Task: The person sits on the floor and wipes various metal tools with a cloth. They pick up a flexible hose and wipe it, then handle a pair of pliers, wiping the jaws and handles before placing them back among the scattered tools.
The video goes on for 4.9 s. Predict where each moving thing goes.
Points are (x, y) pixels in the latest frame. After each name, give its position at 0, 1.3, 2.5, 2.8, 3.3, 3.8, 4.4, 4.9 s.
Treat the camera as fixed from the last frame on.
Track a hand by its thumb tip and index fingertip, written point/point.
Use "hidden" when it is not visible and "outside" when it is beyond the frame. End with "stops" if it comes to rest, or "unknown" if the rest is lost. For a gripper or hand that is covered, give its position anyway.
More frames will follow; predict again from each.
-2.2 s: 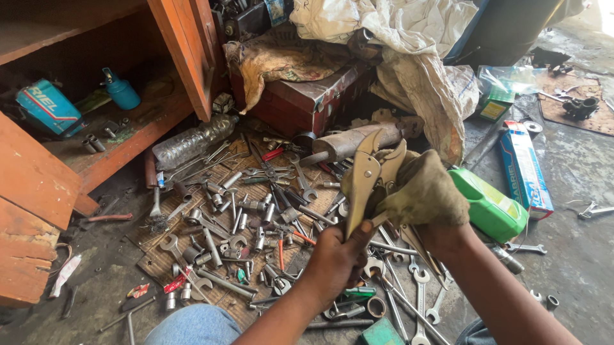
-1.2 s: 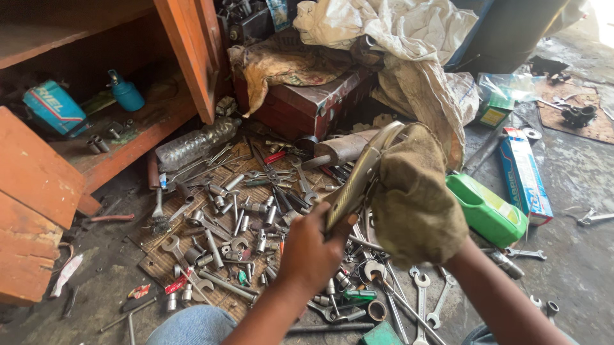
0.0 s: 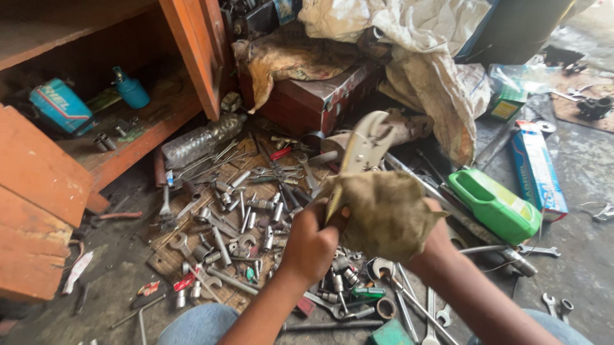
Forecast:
silver locking pliers: (357, 161) (355, 178) (332, 184) (338, 169) (346, 167) (344, 170) (335, 178) (350, 171)
dirty olive cloth: (386, 213) (396, 194) (390, 208) (397, 199) (393, 210) (346, 229) (373, 201) (344, 220)
left hand: (341, 216)/(348, 222) (348, 220)/(345, 237) (307, 218)/(310, 190) (308, 208)/(317, 171) (310, 211)/(321, 172) (310, 206)/(315, 191) (306, 212)/(310, 166) (322, 222)/(316, 192)
right hand: (361, 217)/(363, 198) (385, 209)/(395, 202) (391, 200)/(380, 201) (392, 208)/(397, 206) (379, 218)/(385, 220) (350, 226)/(353, 218) (355, 218)/(362, 206) (350, 238)/(350, 222)

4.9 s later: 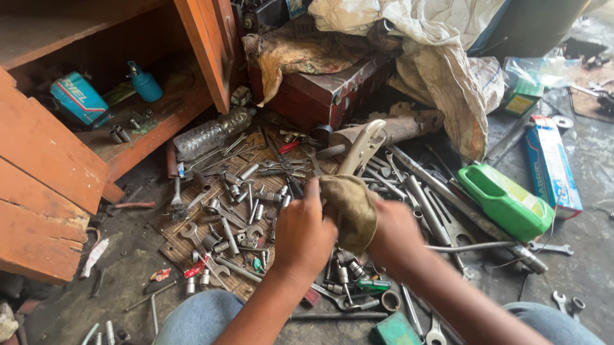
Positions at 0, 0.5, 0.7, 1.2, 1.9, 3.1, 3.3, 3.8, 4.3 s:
silver locking pliers: (356, 159) (355, 165) (349, 156) (338, 154) (359, 153) (374, 167) (386, 169) (395, 163) (370, 162)
dirty olive cloth: (349, 209) (409, 176) (470, 149) (441, 160) (383, 204) (392, 206) (409, 205) (421, 202) (409, 204)
left hand: (327, 209)/(321, 179) (338, 197)/(326, 200) (329, 187)/(333, 196) (327, 183)/(326, 198) (349, 198)/(350, 200) (365, 219)/(370, 199) (386, 217)/(382, 210) (388, 216)/(388, 211) (370, 203)/(368, 209)
right hand: (355, 227)/(356, 211) (412, 175)/(416, 162) (497, 135)/(489, 124) (443, 146)/(431, 152) (369, 195)/(370, 196) (375, 216)/(376, 198) (390, 207)/(393, 192) (407, 203)/(407, 185) (397, 215)/(390, 204)

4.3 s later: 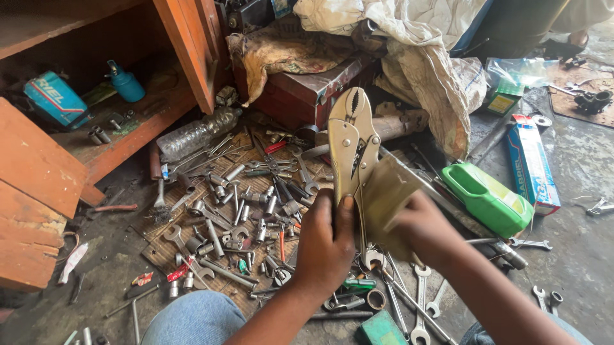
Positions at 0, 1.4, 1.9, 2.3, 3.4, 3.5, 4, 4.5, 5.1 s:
silver locking pliers: (349, 158) (327, 172) (330, 157) (333, 166) (320, 214) (323, 213) (318, 232) (318, 228) (302, 218)
dirty olive cloth: (389, 199) (357, 218) (355, 208) (359, 221) (349, 253) (345, 260) (349, 273) (345, 261) (342, 276)
left hand: (349, 199)/(347, 205) (331, 176)/(328, 180) (342, 167)/(332, 168) (346, 165)/(337, 168) (329, 218)/(319, 211) (330, 221)/(316, 218) (328, 240)/(312, 234) (324, 239)/(313, 234) (308, 220)/(295, 217)
right hand: (377, 210)/(371, 200) (350, 200)/(341, 192) (355, 193)/(349, 180) (353, 185)/(347, 178) (351, 244)/(338, 235) (347, 243)/(336, 237) (346, 255)/(337, 254) (337, 249)/(329, 252) (341, 254)/(338, 242)

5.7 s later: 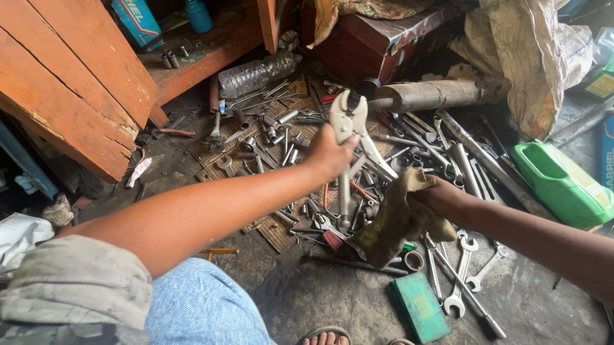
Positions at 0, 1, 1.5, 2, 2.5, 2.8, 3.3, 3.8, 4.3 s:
silver locking pliers: (352, 144) (364, 142) (341, 135) (344, 143) (346, 153) (343, 154) (347, 161) (341, 159) (338, 156)
dirty olive cloth: (403, 217) (392, 191) (397, 208) (386, 198) (383, 198) (375, 202) (371, 206) stops
left hand: (355, 140)/(347, 143) (372, 144)/(361, 141) (342, 129)/(338, 131) (349, 138)/(341, 143) (352, 151)/(347, 154) (350, 155)/(348, 159) (354, 157)/(341, 160) (348, 164)/(333, 161) (346, 158)/(328, 154)
right hand: (406, 191)/(399, 197) (388, 174)/(378, 178) (397, 188)/(390, 184) (394, 203)/(391, 186) (390, 199)/(382, 184) (377, 204)/(368, 185) (380, 202)/(377, 183) (373, 202)/(367, 189) (371, 201)/(363, 185)

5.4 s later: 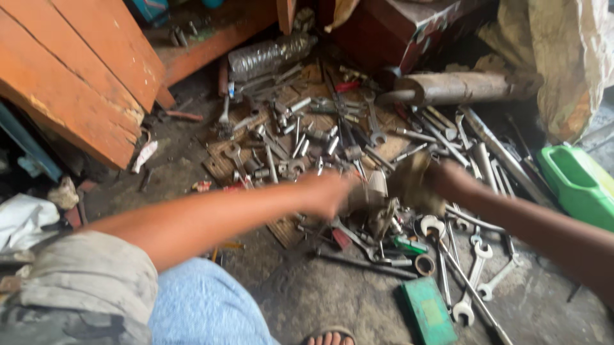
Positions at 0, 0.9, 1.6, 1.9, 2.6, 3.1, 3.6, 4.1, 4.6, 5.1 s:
silver locking pliers: (365, 194) (363, 245) (371, 248) (375, 242) (350, 212) (324, 179) (329, 176) (359, 173) (370, 181) (373, 222)
dirty olive cloth: (411, 187) (395, 230) (430, 262) (420, 259) (389, 225) (357, 208) (362, 178) (392, 193) (393, 197) (416, 238)
left hand: (326, 209)/(352, 181) (364, 251)/(360, 241) (359, 251)/(360, 236) (357, 248)/(361, 231) (319, 220)/(337, 201) (294, 188)/(304, 177) (298, 180)/(315, 171) (342, 183)/(341, 171) (348, 190)/(355, 179) (348, 232)/(357, 220)
right hand: (427, 177)/(421, 174) (390, 216)/(389, 225) (384, 240)/(386, 246) (400, 221)/(391, 237) (375, 199)/(375, 215) (345, 179)/(348, 185) (353, 182)/(358, 190) (377, 178)/(375, 175) (388, 175)/(384, 175) (388, 225)/(399, 230)

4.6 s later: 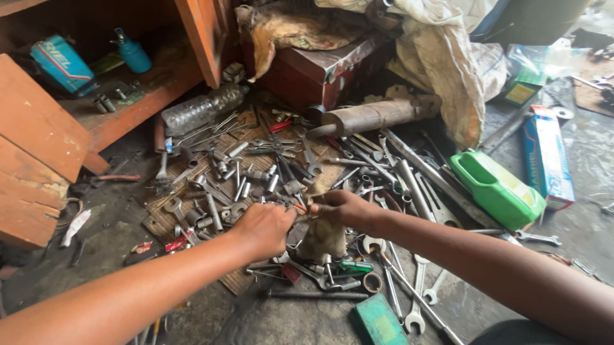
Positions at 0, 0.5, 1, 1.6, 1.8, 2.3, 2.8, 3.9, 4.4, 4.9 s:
silver locking pliers: (299, 218) (310, 257) (314, 264) (302, 259) (304, 259) (308, 256) (289, 240) (278, 211) (291, 228) (293, 246)
dirty olive cloth: (322, 230) (350, 263) (351, 274) (322, 260) (343, 270) (324, 268) (334, 254) (315, 210) (322, 224) (327, 248)
left hand: (280, 231)/(286, 220) (288, 272)/(296, 258) (290, 276)/(293, 265) (286, 273)/(287, 263) (282, 275)/(287, 262) (285, 272)/(291, 256) (269, 243)/(266, 237) (289, 212)/(286, 217) (303, 231)/(305, 232) (303, 244)/(310, 249)
right hand: (312, 211)/(313, 211) (322, 257)/(336, 259) (326, 267)/(338, 259) (320, 263)/(331, 254) (323, 268)/(341, 258) (324, 266)/(327, 255) (327, 231)/(325, 232) (327, 204)/(315, 196) (317, 211)/(310, 215) (328, 209)/(319, 223)

